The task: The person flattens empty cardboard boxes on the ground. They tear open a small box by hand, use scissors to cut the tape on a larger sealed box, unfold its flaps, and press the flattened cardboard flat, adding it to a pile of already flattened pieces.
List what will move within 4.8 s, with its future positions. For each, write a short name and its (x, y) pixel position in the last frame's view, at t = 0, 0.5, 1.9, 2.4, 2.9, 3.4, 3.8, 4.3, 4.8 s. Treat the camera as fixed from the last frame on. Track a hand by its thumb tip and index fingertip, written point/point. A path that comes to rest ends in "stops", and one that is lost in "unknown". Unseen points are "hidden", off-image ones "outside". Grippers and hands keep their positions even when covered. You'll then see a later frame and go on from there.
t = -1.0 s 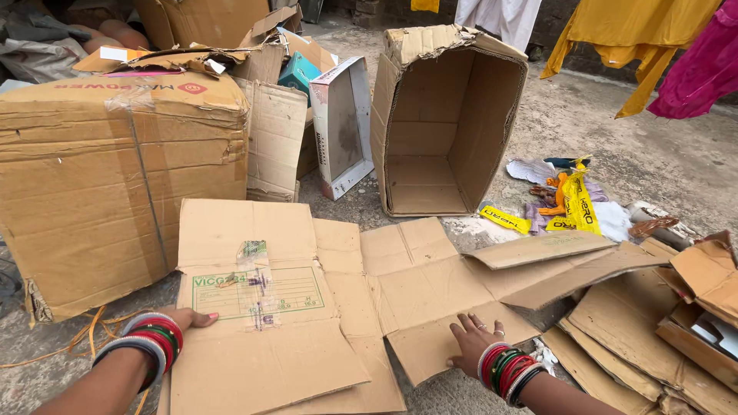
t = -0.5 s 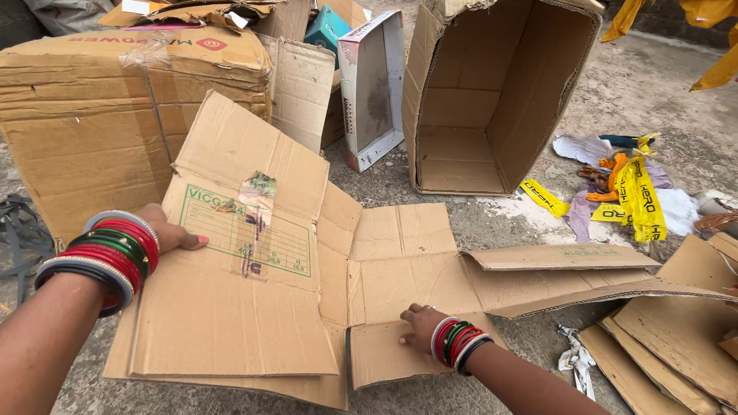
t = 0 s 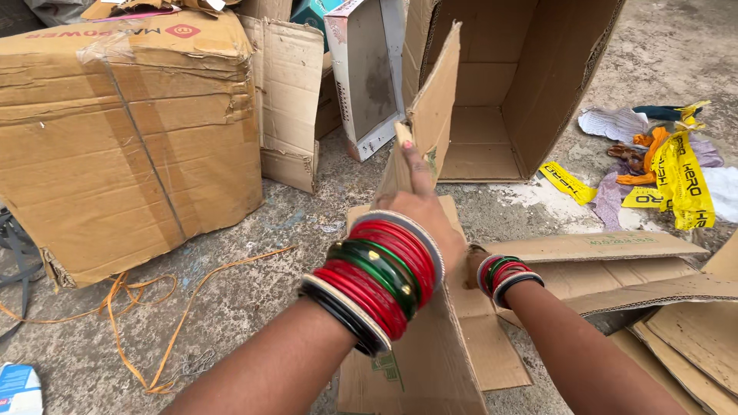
flattened cardboard box with green print: (417, 294) (444, 277) (420, 286) (438, 282) (345, 263) (353, 277) (355, 276) (309, 286) (303, 293)
yellow-handled scissors: hidden hidden outside outside outside (531, 398) outside (529, 380) (520, 359)
left hand: (442, 231)/(395, 134) (478, 260)/(498, 224) (397, 228)/(348, 143) (518, 230)/(488, 156) (280, 220)/(229, 138) (301, 247)/(300, 186) (336, 299)/(334, 261) (468, 390)/(455, 324) (433, 368)/(436, 333)
right hand: (442, 279)/(451, 261) (515, 320)/(507, 312) (474, 323)/(476, 282) outside outside (502, 388)/(519, 411) (537, 410)/outside (505, 357)/(518, 392) (517, 334)/(515, 356)

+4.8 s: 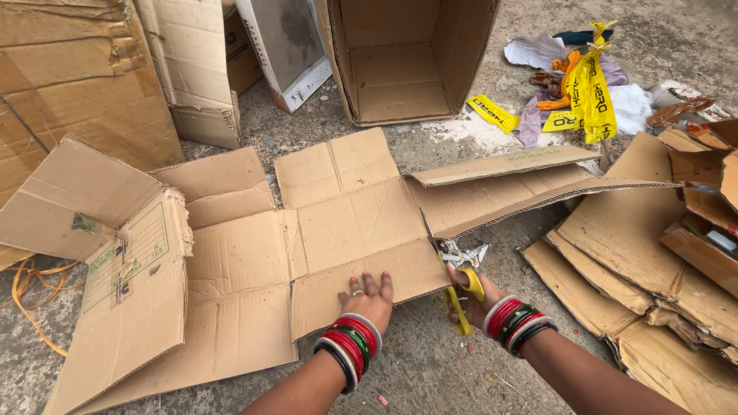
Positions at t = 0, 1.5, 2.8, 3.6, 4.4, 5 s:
flattened cardboard box with green print: (242, 254) (246, 263) (246, 263) (249, 263) (230, 263) (279, 224)
yellow-handled scissors: (452, 280) (437, 252) (455, 236) (480, 197) (441, 231) hidden
cardboard panel with folded flaps: (507, 190) (507, 190) (522, 181) (507, 129) (522, 151) (522, 151)
left hand: (380, 304)/(382, 272) (331, 317)/(366, 269) (339, 325)/(367, 284) (366, 348)/(380, 307) (307, 334)/(292, 307) (139, 311)/(124, 295)
right hand: (449, 259)/(451, 279) (427, 242)/(434, 256) (450, 227)/(462, 246) (469, 200)/(506, 206) (426, 246)/(442, 227) (482, 186)/(481, 156)

